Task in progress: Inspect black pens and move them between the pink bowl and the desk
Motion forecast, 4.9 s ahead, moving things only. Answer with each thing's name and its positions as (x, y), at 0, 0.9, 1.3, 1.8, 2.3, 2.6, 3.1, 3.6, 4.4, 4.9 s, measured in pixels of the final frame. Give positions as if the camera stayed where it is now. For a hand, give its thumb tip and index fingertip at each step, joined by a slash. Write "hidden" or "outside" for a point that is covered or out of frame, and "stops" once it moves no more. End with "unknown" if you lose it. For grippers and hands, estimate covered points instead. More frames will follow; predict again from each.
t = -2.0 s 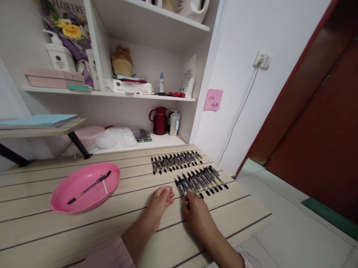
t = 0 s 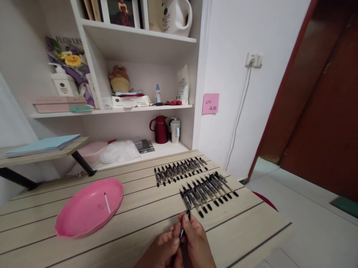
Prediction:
black pen: (183, 228) (171, 243) (173, 237) (175, 238) (176, 237) (175, 240) (174, 241) (166, 233) (160, 227) (156, 226)
clear and black pen cap: (188, 215) (190, 218) (189, 217) (192, 217) (196, 219) (194, 215) (197, 215) (198, 210) (177, 210) (175, 199)
left hand: (181, 236)/(187, 256) (179, 229)/(176, 237) (175, 226)/(177, 235) (177, 228)/(178, 238) (178, 227)/(179, 237) (177, 226)/(179, 237) (175, 226)/(179, 237) (170, 213)/(168, 217) (172, 210)/(169, 213) (169, 209)/(166, 212)
right hand: (185, 215)/(179, 223) (178, 216)/(182, 224) (180, 214)/(179, 217) (180, 215)/(180, 219) (182, 214)/(178, 216) (182, 214)/(183, 218) (183, 212)/(181, 214) (186, 210)/(190, 213) (174, 213)/(173, 216) (177, 203)/(179, 201)

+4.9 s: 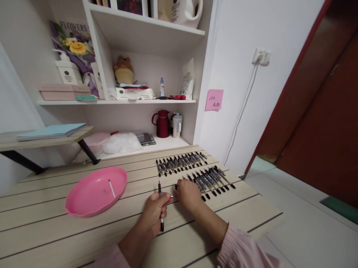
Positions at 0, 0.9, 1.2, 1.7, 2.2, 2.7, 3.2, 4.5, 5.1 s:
black pen: (161, 206) (165, 211) (165, 211) (166, 209) (178, 198) (180, 198) (182, 198) (192, 188) (192, 188)
left hand: (172, 194)/(169, 198) (176, 198)/(175, 200) (175, 198)/(175, 200) (169, 195)/(171, 197) (175, 196)/(176, 193) (178, 197)/(177, 187) (179, 195)/(179, 187) unknown
right hand: (178, 191)/(179, 189) (191, 202)/(187, 204) (190, 201)/(189, 205) (187, 205)/(186, 210) (187, 216)/(182, 214) (185, 210)/(183, 209) (187, 210)/(184, 210) (211, 221)/(210, 227) (231, 181)/(232, 182)

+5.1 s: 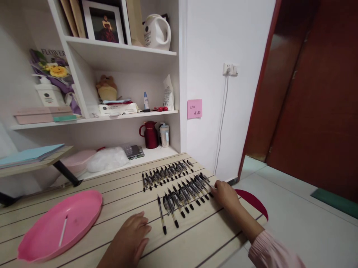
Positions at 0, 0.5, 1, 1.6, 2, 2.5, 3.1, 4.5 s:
black pen: (210, 186) (191, 193) (161, 214) (163, 214) (166, 212) (167, 212) stops
left hand: (146, 240)/(153, 232) (175, 211)/(176, 202) (164, 201)/(168, 201) (167, 205)/(169, 207) (169, 208)/(174, 210) (170, 210)/(175, 212) (173, 216)/(176, 222) (172, 215)/(175, 221)
right hand: (215, 189)/(216, 189) (202, 193)/(203, 198) (207, 180)/(208, 181) (214, 181)/(211, 178) (179, 187)/(178, 186) (170, 195)/(170, 197) (172, 201)/(174, 205) (173, 204)/(172, 202)

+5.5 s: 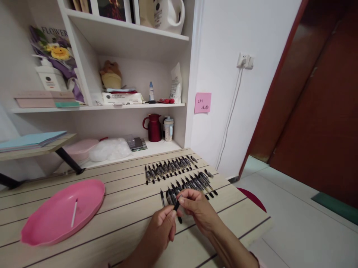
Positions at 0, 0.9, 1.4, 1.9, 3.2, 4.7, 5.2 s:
black pen: (174, 209) (170, 203) (169, 206) (168, 205) (79, 200) (77, 210) (77, 210)
black pen: hidden hidden hidden (208, 190) (208, 190) (174, 203) (171, 206)
clear and black pen cap: (208, 173) (208, 168) (177, 180) (173, 190) (84, 191) (80, 199) (80, 199)
left hand: (178, 210)/(180, 216) (172, 204)/(176, 207) (172, 206)/(176, 210) (172, 207)/(176, 211) (82, 201)/(83, 198) (177, 199)/(179, 201) (175, 205)/(175, 217)
right hand: (178, 201)/(178, 202) (206, 172)/(208, 174) (178, 182)/(177, 176) (173, 194)/(173, 189) (204, 217)/(206, 223) (186, 213)/(188, 217) (212, 181)/(211, 177)

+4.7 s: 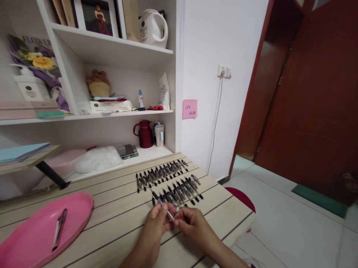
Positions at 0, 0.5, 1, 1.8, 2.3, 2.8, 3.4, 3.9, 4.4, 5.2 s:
black pen: (165, 208) (162, 212) (169, 216) (170, 216) (171, 217) (170, 218) (170, 217) (171, 215) (169, 213) (167, 213)
clear and black pen cap: hidden hidden hidden (192, 179) (192, 179) (192, 179) (192, 179) (192, 179) (195, 177) (176, 185)
left hand: (168, 204)/(170, 206) (165, 210)/(166, 224) (172, 222)/(173, 233) (171, 223)/(174, 235) (172, 223)/(174, 236) (172, 223)/(174, 235) (172, 224)/(175, 236) (171, 222)/(173, 235) (170, 221)/(172, 233) (169, 220)/(170, 230)
right hand: (177, 218)/(179, 222) (202, 183)/(201, 179) (183, 189)/(182, 188) (177, 200)/(175, 200) (177, 199)/(177, 200) (176, 204)/(175, 202) (176, 205)/(175, 202) (180, 195)/(178, 192) (196, 179)/(196, 177) (176, 185)/(176, 182)

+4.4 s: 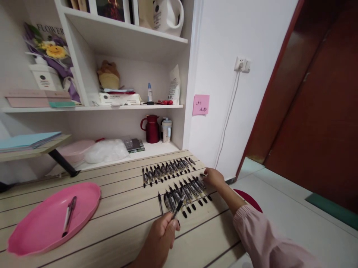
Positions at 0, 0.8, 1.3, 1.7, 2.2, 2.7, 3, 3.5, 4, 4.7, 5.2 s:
black pen: (176, 211) (173, 211) (171, 209) (172, 203) (77, 202) (75, 209) (73, 213) stops
black pen: hidden hidden hidden (203, 195) (203, 195) (204, 192) (204, 190) (202, 184) (162, 210) (170, 212) (175, 216)
clear and black pen cap: (203, 176) (185, 184) (177, 196) (177, 192) (82, 189) (79, 197) (77, 201) stops
right hand: (204, 179)/(204, 177) (185, 184)/(184, 180) (174, 199)/(174, 195) (177, 200)/(175, 191) (177, 206)/(176, 202) (200, 183)/(197, 182) (210, 190)/(210, 192) (208, 190)/(208, 193) (195, 197)/(195, 200) (209, 191)/(207, 190) (189, 194)/(187, 193)

